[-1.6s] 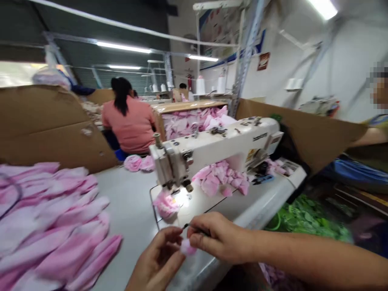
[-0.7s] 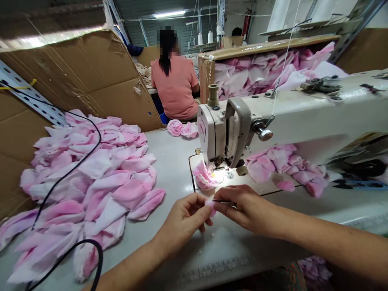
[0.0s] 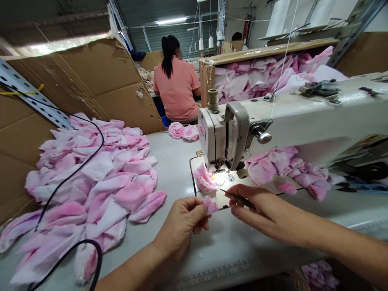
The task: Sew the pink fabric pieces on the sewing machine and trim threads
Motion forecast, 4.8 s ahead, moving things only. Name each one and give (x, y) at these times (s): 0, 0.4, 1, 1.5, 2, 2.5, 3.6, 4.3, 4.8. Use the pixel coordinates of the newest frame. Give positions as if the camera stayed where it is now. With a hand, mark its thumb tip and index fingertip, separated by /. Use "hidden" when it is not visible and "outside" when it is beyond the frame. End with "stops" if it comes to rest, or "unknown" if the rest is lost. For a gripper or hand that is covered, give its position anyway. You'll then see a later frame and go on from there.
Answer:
metal tweezers: (239, 200) (230, 209) (231, 209) (232, 217) (235, 217) (235, 219) (255, 207) (246, 205) (236, 213)
small pink fabric bud: (210, 205) (209, 206) (212, 208) (213, 213) (211, 207) (211, 206) (223, 181) (220, 178) (217, 183)
ruffled pink fabric flower: (205, 179) (205, 179) (205, 179) (205, 179) (205, 179) (205, 179) hidden hidden (214, 173)
left hand: (214, 204)/(212, 216) (214, 205)/(211, 215) (216, 208)/(216, 218) (220, 215)/(216, 219) (218, 213)/(208, 217) (214, 209)/(217, 214) (204, 191)/(216, 187) (213, 185)/(219, 185) (214, 186)/(220, 187)
right hand: (232, 207)/(231, 211) (240, 213)/(228, 207) (241, 211)/(237, 216) (246, 218)/(245, 224) (233, 222)/(234, 236) (231, 222)/(233, 237) (231, 186)/(237, 191) (225, 186)/(228, 192) (220, 195)/(221, 202)

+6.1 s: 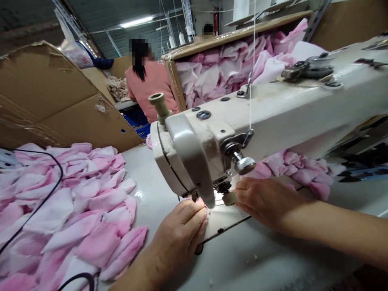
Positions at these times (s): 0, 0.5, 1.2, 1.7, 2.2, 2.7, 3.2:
ruffled pink fabric flower: (203, 207) (203, 203) (204, 205) (204, 204) (204, 205) (202, 208) (193, 203)
left hand: (205, 222)/(215, 214) (204, 221)/(214, 213) (204, 223)/(214, 213) (204, 222)/(214, 212) (204, 221)/(216, 207) (202, 223)/(212, 217) (206, 220)/(214, 224)

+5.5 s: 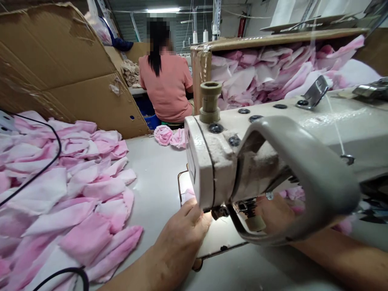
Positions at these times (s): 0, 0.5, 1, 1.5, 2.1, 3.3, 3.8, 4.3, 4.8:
metal tweezers: hidden hidden (227, 215) (227, 214) hidden (214, 238) (214, 249) (272, 222) hidden
ruffled pink fabric flower: (190, 196) (191, 195) (192, 201) (191, 201) (189, 196) (176, 180) (175, 160) stops
pale pink fabric petal with sticker: hidden hidden hidden hidden hidden hidden hidden (279, 184) (270, 194)
left hand: (209, 227)/(210, 231) (205, 221)/(211, 224) (209, 226)/(216, 226) (208, 226)/(218, 220) (209, 224)/(216, 225) (180, 212)/(193, 195) (157, 217)/(165, 193) (91, 207)/(93, 205) (90, 203)/(93, 193)

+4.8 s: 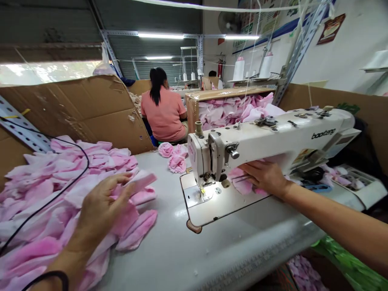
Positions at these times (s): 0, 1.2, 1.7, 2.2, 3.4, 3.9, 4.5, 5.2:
pale pink fabric petal with sticker: (244, 181) (218, 223) (207, 217) (209, 210) (203, 216) (202, 210) stops
pink fabric petal: (137, 184) (201, 223) (193, 235) (181, 238) (181, 238) (181, 238) (185, 229) (204, 223)
left hand: (136, 184)/(134, 181) (207, 230)/(214, 208) (202, 204)/(197, 216) (208, 206)/(203, 215) (194, 209)/(198, 214) (192, 197)/(195, 201) (179, 229)/(188, 231) (197, 231)/(208, 221)
right hand: (247, 172)/(239, 168) (212, 209)/(223, 219) (218, 209)/(227, 218) (225, 207)/(211, 212) (216, 216)/(208, 215) (215, 223)/(211, 228) (219, 222)/(211, 227) (208, 232)/(207, 225)

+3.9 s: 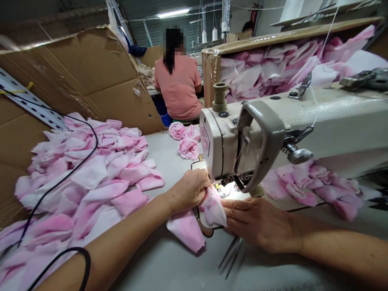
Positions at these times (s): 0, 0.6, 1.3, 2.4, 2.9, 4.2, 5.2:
pale pink fabric petal with sticker: (213, 208) (212, 212) (212, 212) (208, 218) (225, 198) (204, 195) (207, 194)
pink fabric petal: (187, 230) (192, 223) (214, 221) (207, 221) (227, 204) (207, 212) (209, 214)
left hand: (202, 190)/(205, 195) (182, 231)/(194, 233) (205, 238)/(220, 230) (210, 226)/(213, 234) (228, 223)/(232, 225) (213, 212)/(219, 204) (216, 211)/(220, 204)
right hand: (228, 229)/(223, 231) (233, 227)/(223, 230) (218, 239)/(217, 227) (227, 239)/(223, 230) (226, 233)/(220, 229) (222, 235)/(213, 216) (218, 226)/(213, 215)

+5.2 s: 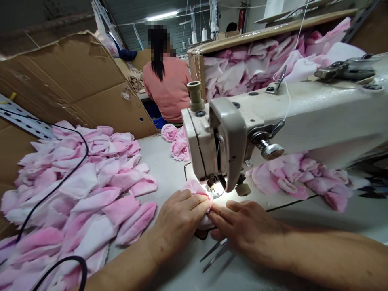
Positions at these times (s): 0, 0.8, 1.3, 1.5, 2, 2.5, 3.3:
metal tweezers: (215, 251) (222, 195) (219, 191) (220, 192) (221, 190) (220, 192) (223, 194)
pale pink fabric petal with sticker: (200, 196) (199, 200) (201, 200) (202, 199) (203, 202) stops
left hand: (209, 213)/(213, 206) (208, 222)/(216, 213) (206, 215)/(216, 210) (208, 215)/(216, 209) (206, 211)/(217, 205) stops
right hand: (213, 228)/(208, 218) (234, 194)/(237, 199) (230, 189)/(232, 196) (234, 190)/(233, 197) (237, 186)/(239, 195) (234, 188)/(241, 200) (241, 191)/(240, 196)

